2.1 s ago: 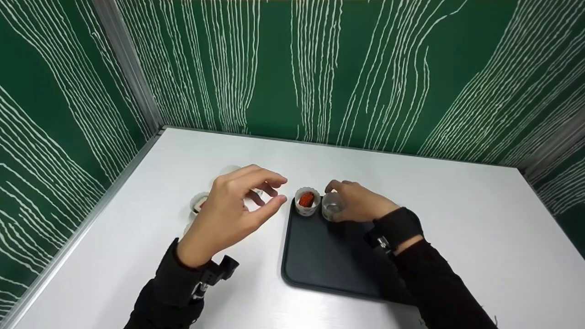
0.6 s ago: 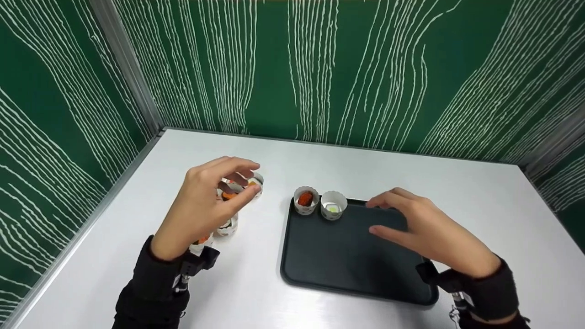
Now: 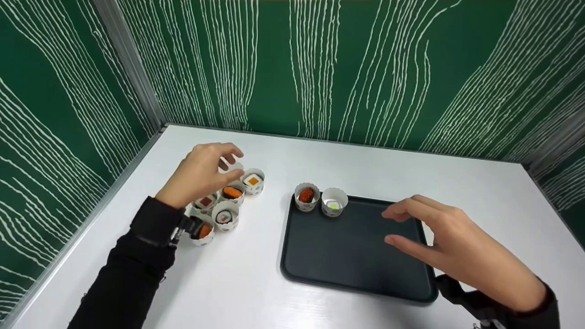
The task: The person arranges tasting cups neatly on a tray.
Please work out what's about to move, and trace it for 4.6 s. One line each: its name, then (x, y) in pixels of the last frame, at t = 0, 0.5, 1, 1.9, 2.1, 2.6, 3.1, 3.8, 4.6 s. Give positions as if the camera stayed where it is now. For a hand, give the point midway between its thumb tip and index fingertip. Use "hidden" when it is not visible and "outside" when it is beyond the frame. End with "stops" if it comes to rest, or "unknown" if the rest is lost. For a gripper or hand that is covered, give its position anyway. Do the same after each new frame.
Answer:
white paper cup with black and orange sushi: (203, 232) (203, 232) (201, 232) (198, 231) (195, 229) (189, 221) (217, 208) (281, 192) (346, 203)
left hand: (255, 167) (227, 196) (217, 217) (220, 229) (214, 227) (205, 217) (231, 202) (293, 189) (359, 203)
right hand: (397, 228) (401, 234) (407, 240) (412, 240) (413, 240) (414, 237) (416, 233) (414, 228) (411, 221)

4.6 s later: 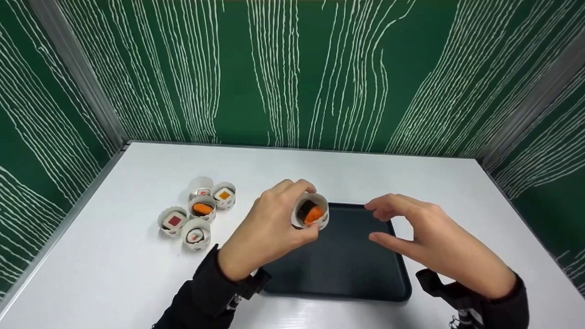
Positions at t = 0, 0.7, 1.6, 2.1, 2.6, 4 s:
white paper cup with black and orange sushi: (311, 212) (328, 224) (338, 224) (343, 220) (352, 222) (356, 221)
left hand: (327, 210) (347, 221) (350, 222) (348, 215) stops
right hand: (378, 222) (364, 225) (361, 224) stops

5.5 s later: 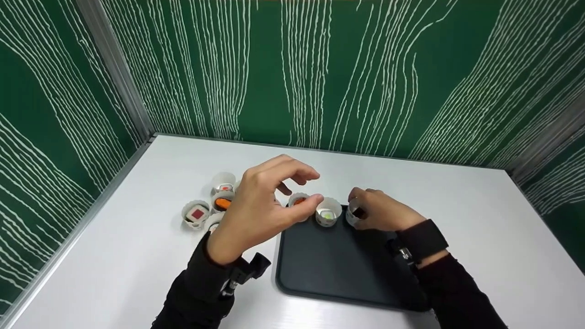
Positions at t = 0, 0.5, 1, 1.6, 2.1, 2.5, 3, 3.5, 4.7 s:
left hand: (330, 188) (330, 188) (329, 187) (330, 188) (331, 189) (335, 193) (312, 191) (244, 195) (215, 211)
right hand: (366, 219) (363, 219) (359, 217) (365, 208) (380, 207) (392, 209) (403, 226) (405, 243) (404, 253)

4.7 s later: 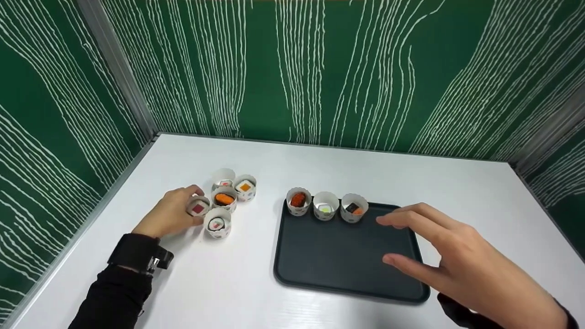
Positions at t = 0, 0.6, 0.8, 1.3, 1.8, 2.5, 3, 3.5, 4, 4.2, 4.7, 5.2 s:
white paper cup with red-centered square sushi: (198, 207) (192, 205) (186, 198) (195, 189) (238, 187) (317, 204) (348, 221) (354, 226) (361, 222) (362, 220) (371, 221) (376, 223)
left hand: (215, 206) (208, 203) (204, 197) (213, 188) (256, 186) (334, 200) (364, 224) (371, 229) (364, 219) (361, 221) (365, 226) (368, 228)
right hand: (393, 243) (395, 240) (395, 238) (397, 237) (404, 230) (399, 224) (388, 223) (377, 230) (380, 225) stops

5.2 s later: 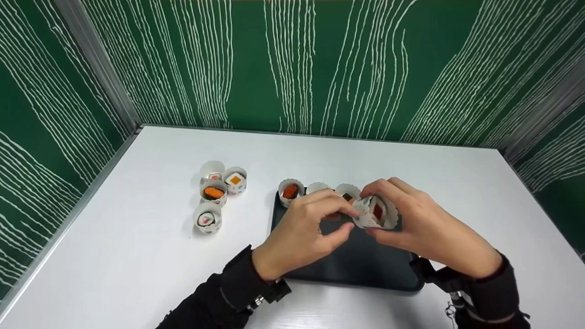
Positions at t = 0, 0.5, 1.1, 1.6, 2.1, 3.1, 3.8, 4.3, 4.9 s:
white paper cup with red-centered square sushi: (375, 212) (382, 201) stops
left hand: (365, 218) (335, 193) (310, 175) (308, 173) (306, 171) (254, 178) (223, 212) stops
right hand: (378, 213) (387, 200) (385, 200) (382, 198) (385, 187) (396, 195) (395, 224) stops

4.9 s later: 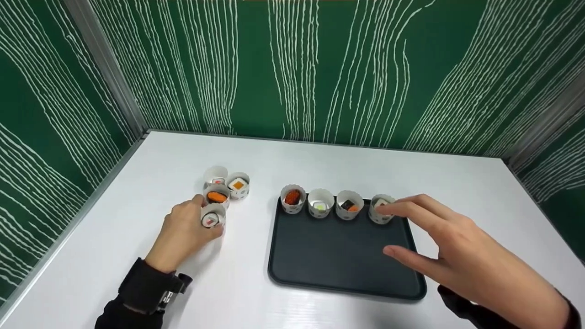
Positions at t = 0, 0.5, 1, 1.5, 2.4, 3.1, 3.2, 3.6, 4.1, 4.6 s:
white paper cup with round pink-centered sushi roll: (212, 217) (234, 212) (273, 206) (321, 213) (341, 217) (349, 221) (349, 221) (355, 223) (351, 220) (312, 226)
left hand: (225, 218) (251, 210) (289, 206) (341, 217) (350, 215) (350, 223) (350, 224) (355, 229) (336, 206) (286, 165)
right hand: (391, 232) (389, 229) (387, 224) (379, 221) (368, 222) (363, 224) (363, 224) (364, 224) (362, 222) (327, 232)

